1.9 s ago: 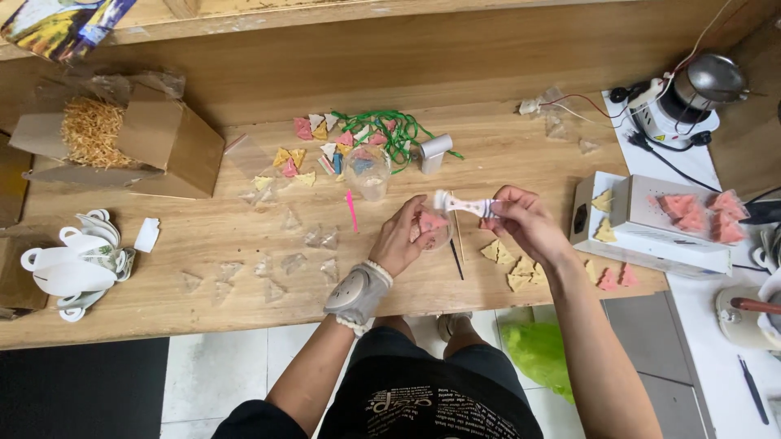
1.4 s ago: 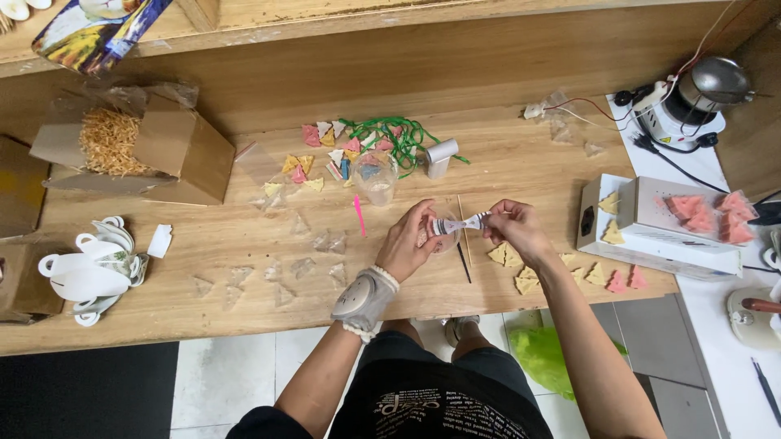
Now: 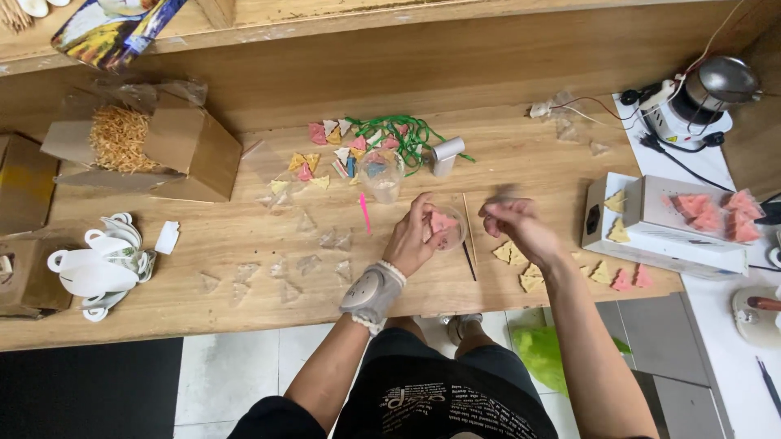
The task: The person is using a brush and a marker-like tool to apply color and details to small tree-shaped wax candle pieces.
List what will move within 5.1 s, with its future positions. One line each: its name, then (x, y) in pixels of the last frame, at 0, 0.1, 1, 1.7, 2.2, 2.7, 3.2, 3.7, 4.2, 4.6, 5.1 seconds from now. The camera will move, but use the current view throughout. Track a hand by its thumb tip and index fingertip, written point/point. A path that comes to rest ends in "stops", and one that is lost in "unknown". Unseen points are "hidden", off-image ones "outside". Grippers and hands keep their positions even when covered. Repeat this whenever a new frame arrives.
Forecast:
pink tree-shaped wax piece: (442, 222) (441, 222) (438, 231) (429, 211) (439, 218) (450, 228) (462, 233) (462, 237) (469, 231) (476, 223) (474, 217)
striped metal scraper tool: (503, 202) (469, 216) (468, 224) (509, 198) (524, 205) stops
clear plastic tree mold: (442, 222) (441, 222) hidden (429, 211) (439, 218) (450, 228) (462, 233) (462, 237) (469, 231) (476, 223) (474, 217)
left hand: (443, 233)/(429, 192) (443, 234)/(427, 188) (437, 231)/(437, 183) (414, 201)/(431, 211) (423, 211)/(442, 211) (435, 226)/(444, 217) (456, 232)/(463, 227) (453, 234)/(458, 226) (460, 227)/(467, 223) (467, 219)/(476, 215) (452, 202)/(463, 197)
right hand: (491, 209)/(489, 219) (492, 214)/(492, 223) (487, 219)/(486, 232) (530, 205)/(523, 215) (536, 208)/(530, 217) (463, 232)/(457, 221) (477, 229)/(475, 225) (475, 231)/(479, 209) (480, 224)/(476, 217) (488, 217)/(486, 207) (488, 210)/(485, 198)

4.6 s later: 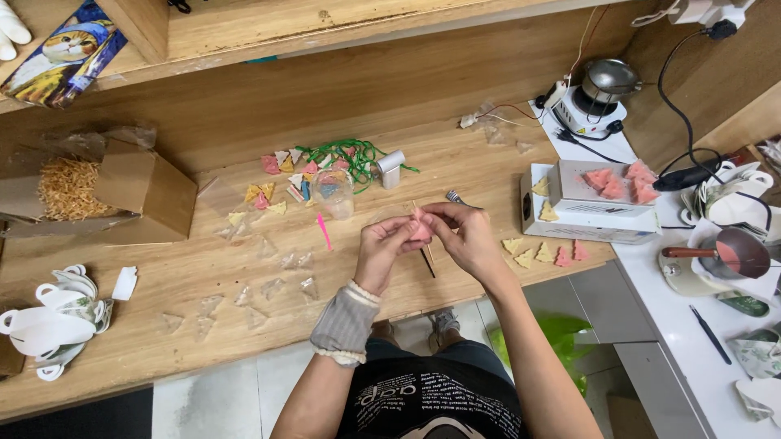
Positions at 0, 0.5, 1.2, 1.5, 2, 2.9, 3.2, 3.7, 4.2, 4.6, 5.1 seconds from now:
pink tree-shaped wax piece: (420, 227) (417, 221) (409, 228) (402, 237) (405, 239) (395, 240) (397, 231) (398, 232) (389, 227) stops
clear plastic tree mold: (420, 227) (417, 221) (409, 228) (402, 237) (404, 240) (394, 243) (393, 244) hidden hidden hidden hidden
left hand: (411, 224)/(421, 221) (395, 211)/(406, 206) (394, 220)/(396, 207) (394, 225)/(398, 224) (392, 237)/(402, 233) (381, 237)/(392, 229) (375, 237)/(388, 233) (343, 256)/(356, 255) (360, 257)/(353, 248) (362, 221)/(391, 225) (366, 227)/(383, 224)
right hand: (427, 219)/(425, 211) (428, 213)/(424, 203) (422, 217)/(418, 210) (405, 244)/(406, 225) (408, 243)/(412, 239) (409, 233)/(408, 233) (413, 221)/(412, 220) (405, 226)/(407, 223) (396, 226)/(397, 227) (397, 226)/(394, 223) (433, 220)/(434, 210)

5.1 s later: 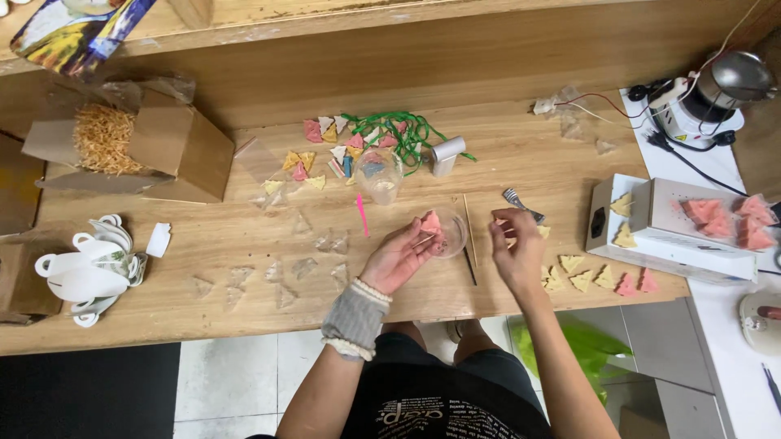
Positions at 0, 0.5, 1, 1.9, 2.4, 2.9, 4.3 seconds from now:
pink tree-shaped wax piece: (431, 224) (421, 222) (440, 221) (446, 226) (441, 225) (443, 229) (441, 237)
thin black brush: (470, 265) (465, 267) (490, 230) (484, 235) (483, 241) (479, 227) (481, 218)
left hand: (412, 221)/(431, 218) (404, 223)/(420, 214) (445, 241)/(441, 208) (451, 244)/(443, 210) (451, 245)/(436, 212) (451, 249)/(440, 214) (434, 250)/(444, 219)
right hand: (490, 226)/(492, 214) (465, 243)/(467, 242) (512, 252)/(507, 247) (510, 246)/(507, 245) (504, 250)/(503, 244) (504, 240)/(503, 232) (511, 225)/(506, 220)

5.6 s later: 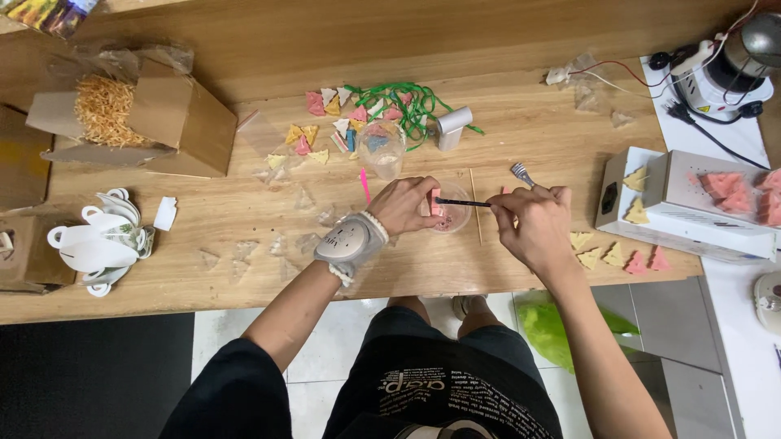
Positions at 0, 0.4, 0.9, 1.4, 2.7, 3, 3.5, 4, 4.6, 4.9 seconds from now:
pink tree-shaped wax piece: (436, 202) (434, 196) (432, 196) (435, 203) (435, 194) (437, 199) (441, 203) (441, 205) (416, 191) (381, 212)
thin black brush: (467, 202) (475, 205) (483, 191) (481, 198) (487, 195) (478, 212) (487, 205) (486, 204) (509, 200) (467, 251)
left hand: (439, 220)/(431, 193) (441, 216)/(432, 182) (439, 218)/(427, 186) (435, 224)/(434, 192) (438, 205)/(433, 182) (434, 196)/(435, 181) (448, 223)/(440, 185) (448, 230)/(445, 185) (412, 199)/(411, 182) (361, 210)/(375, 192)
right hand: (496, 207)/(494, 207) (502, 211)/(501, 208) (508, 200)/(506, 200) (505, 200)/(507, 200) (511, 207)/(510, 204) (506, 219)/(505, 217) (513, 213)/(513, 211) (514, 212)/(514, 209) (530, 220)/(534, 209) (507, 211)/(518, 202)

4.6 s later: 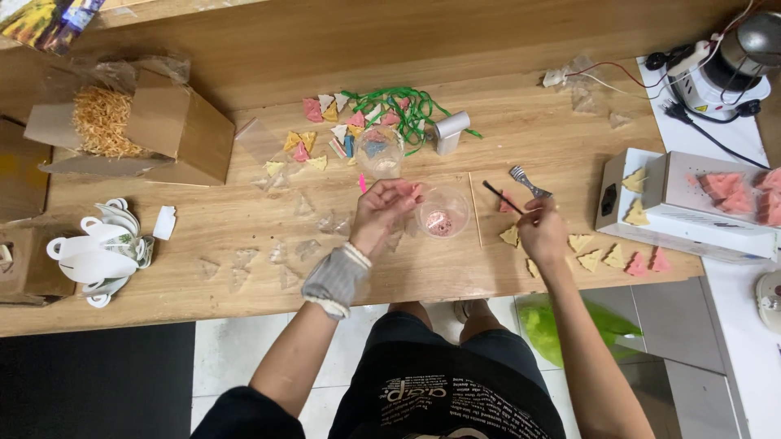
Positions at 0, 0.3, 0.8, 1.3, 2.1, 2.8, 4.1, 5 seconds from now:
pink tree-shaped wax piece: (412, 191) (378, 213) (389, 222) (439, 206) (443, 208) (445, 219) (446, 218) (444, 206)
striped metal scraper tool: (530, 184) (530, 184) (529, 193) (533, 176) (488, 203) (485, 199) (498, 196) (522, 197)
thin black brush: (505, 199) (468, 251) stops
left hand: (409, 200)/(407, 183) (358, 211)/(372, 194) (372, 224)/(387, 214) (420, 190)/(444, 192) (426, 194)/(447, 195) (435, 202)/(451, 197) (433, 204)/(449, 204) (428, 205)/(442, 194)
right hand: (527, 219)/(530, 208) (504, 210)/(514, 201) (534, 207)/(549, 210) (551, 181)/(543, 182) (490, 191)/(500, 174) (490, 183)/(494, 184) (495, 192)/(501, 192) (514, 189)/(518, 193)

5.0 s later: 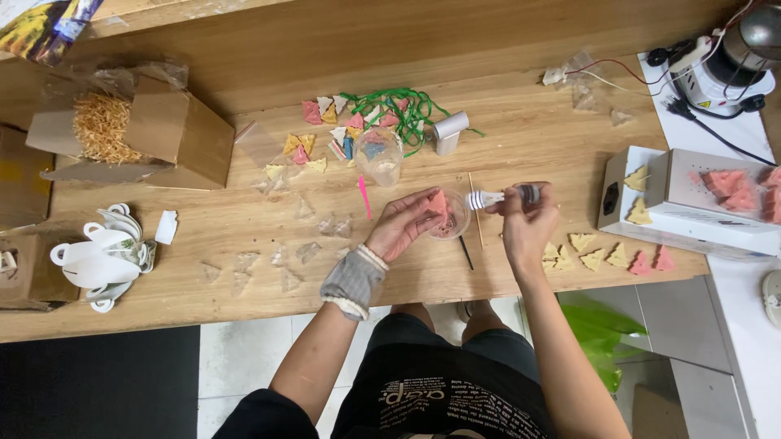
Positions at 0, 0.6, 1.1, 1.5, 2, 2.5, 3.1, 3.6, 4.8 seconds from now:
striped metal scraper tool: (503, 196) (475, 201) (482, 203) (480, 205) (482, 203) (483, 209) (502, 205) (488, 202) (475, 204)
right hand: (507, 185)/(511, 190) (482, 192)/(492, 184) (490, 195)/(500, 188) (485, 196)/(496, 191) (487, 194)/(498, 188) (490, 201)/(503, 196) (511, 199)/(521, 197) (494, 193)/(505, 188) (480, 196)/(488, 191)

